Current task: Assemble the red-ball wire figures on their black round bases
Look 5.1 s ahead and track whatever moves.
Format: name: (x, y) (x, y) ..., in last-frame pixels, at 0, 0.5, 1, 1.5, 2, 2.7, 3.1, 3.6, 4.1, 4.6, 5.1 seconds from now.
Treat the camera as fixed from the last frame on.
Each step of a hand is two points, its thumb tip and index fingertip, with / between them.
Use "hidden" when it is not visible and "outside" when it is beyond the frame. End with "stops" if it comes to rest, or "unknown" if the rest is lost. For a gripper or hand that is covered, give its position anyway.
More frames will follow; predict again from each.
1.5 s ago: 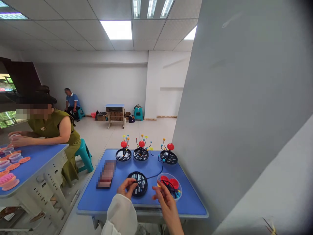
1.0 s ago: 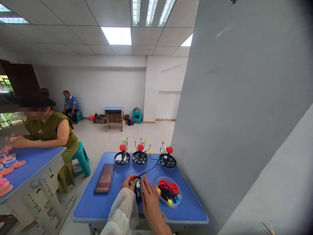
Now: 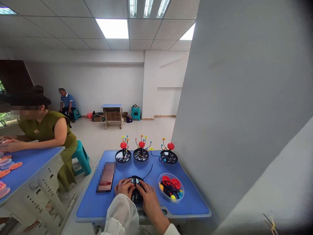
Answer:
black curved wire arm: hidden hidden hidden hidden (166, 186) (164, 210) (168, 217) (163, 220) (162, 220) (158, 224) (157, 226)
left hand: (133, 184)/(134, 186) (133, 184)/(134, 186) (128, 191)/(129, 187) (127, 192)/(129, 189) (127, 191)/(129, 188) (154, 221)/(161, 210) (130, 208)/(135, 211) (143, 217)/(141, 220) (144, 221)/(140, 222) (143, 224)/(140, 225) (144, 225)/(141, 227)
right hand: (144, 193)/(134, 182) (169, 183)/(164, 181) unknown

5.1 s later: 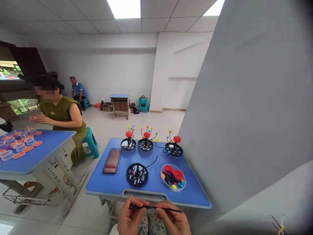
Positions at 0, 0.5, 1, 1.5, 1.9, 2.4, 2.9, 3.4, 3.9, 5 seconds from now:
black curved wire arm: (151, 164) (151, 164) (151, 164) (151, 164) (151, 164) (151, 164) (151, 164) (153, 168) (153, 175) (153, 175)
black curved wire arm: (156, 208) (155, 210) (155, 198) (144, 166) (140, 159) (143, 158) (141, 159) (146, 161) stops
left hand: (144, 205)/(141, 206) (145, 209)/(140, 209) (141, 193)/(139, 190) (134, 175)/(135, 175) (138, 165)/(138, 163) (139, 164)/(140, 164) (136, 169)/(137, 170) (136, 170)/(136, 171) (135, 172)/(134, 169) unknown
right hand: (155, 205)/(154, 206) (155, 206)/(154, 211) (158, 194)/(156, 198) (159, 194)/(157, 185) (152, 190)/(148, 184) (141, 157)/(140, 159) (137, 163)/(139, 164) (152, 166)/(151, 166) (170, 178)/(170, 182) (171, 186)/(168, 187)

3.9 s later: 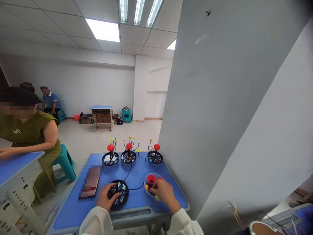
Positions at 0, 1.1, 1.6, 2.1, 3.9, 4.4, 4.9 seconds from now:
black curved wire arm: hidden hidden hidden (157, 181) (141, 228) stops
short black connector: hidden hidden hidden (128, 221) (124, 233) stops
right hand: (152, 188)/(153, 191) (153, 196)/(151, 198) (155, 183)/(154, 186) (157, 178)/(155, 180) (144, 224)/(141, 228) unknown

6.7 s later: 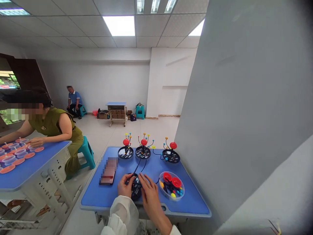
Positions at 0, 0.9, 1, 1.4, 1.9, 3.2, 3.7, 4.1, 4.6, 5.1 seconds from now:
black curved wire arm: hidden hidden hidden hidden hidden hidden hidden (174, 179) (161, 214) (156, 221)
short black connector: hidden hidden hidden hidden hidden (153, 220) (148, 219) (143, 218) (136, 217) (139, 221)
left hand: (134, 175)/(134, 176) (134, 180)/(132, 182) (133, 179)/(132, 181) (128, 179)/(125, 174) (125, 187)/(124, 181) (154, 214)/(155, 219) unknown
right hand: (144, 188)/(137, 174) (148, 182)/(141, 172) (164, 176)/(158, 172) (170, 187)/(169, 191) unknown

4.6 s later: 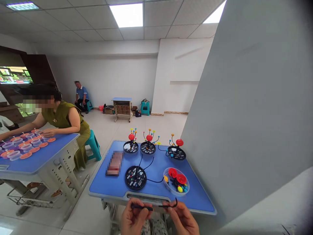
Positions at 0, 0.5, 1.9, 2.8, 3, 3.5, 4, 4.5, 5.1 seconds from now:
black curved wire arm: (165, 206) (161, 212) (161, 214) (145, 168) (146, 164) (140, 163) (137, 160) stops
short black connector: (141, 207) (144, 210) (144, 211) (135, 169) hidden hidden hidden hidden hidden
left hand: (147, 205)/(142, 206) (148, 207)/(144, 208) (151, 209)/(147, 210) (133, 170)/(134, 170) (136, 165)/(137, 166) (138, 166)/(138, 168) (138, 167)/(138, 168) (138, 170)/(137, 172) (136, 172)/(137, 171)
right hand: (169, 207)/(167, 202) (164, 213)/(164, 211) (161, 211)/(159, 212) (160, 201)/(158, 190) (161, 203)/(158, 193) (160, 203)/(156, 195) (159, 204)/(156, 196) (159, 201)/(155, 194) (144, 183)/(138, 164)

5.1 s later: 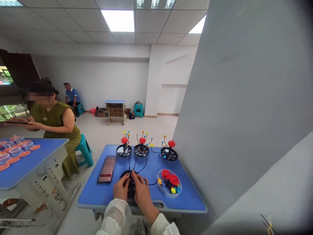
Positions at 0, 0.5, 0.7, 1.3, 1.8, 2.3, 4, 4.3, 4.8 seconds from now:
black curved wire arm: hidden hidden hidden hidden (167, 178) (153, 207) (158, 220) (156, 222) (155, 232)
left hand: (129, 177)/(131, 176) (128, 176)/(128, 176) (126, 176)/(126, 174) (120, 175)/(122, 173) (126, 189)/(128, 184) (152, 209)/(153, 201) (150, 223)/(151, 218) (149, 223)/(150, 216) (149, 234)/(151, 230)
right hand: (138, 188)/(131, 169) (166, 175)/(162, 172) (171, 179)/(167, 179) (172, 186)/(166, 181) (165, 176)/(166, 180) (152, 205)/(154, 209) (160, 218)/(158, 217) (159, 220)/(157, 223) (160, 227)/(157, 229)

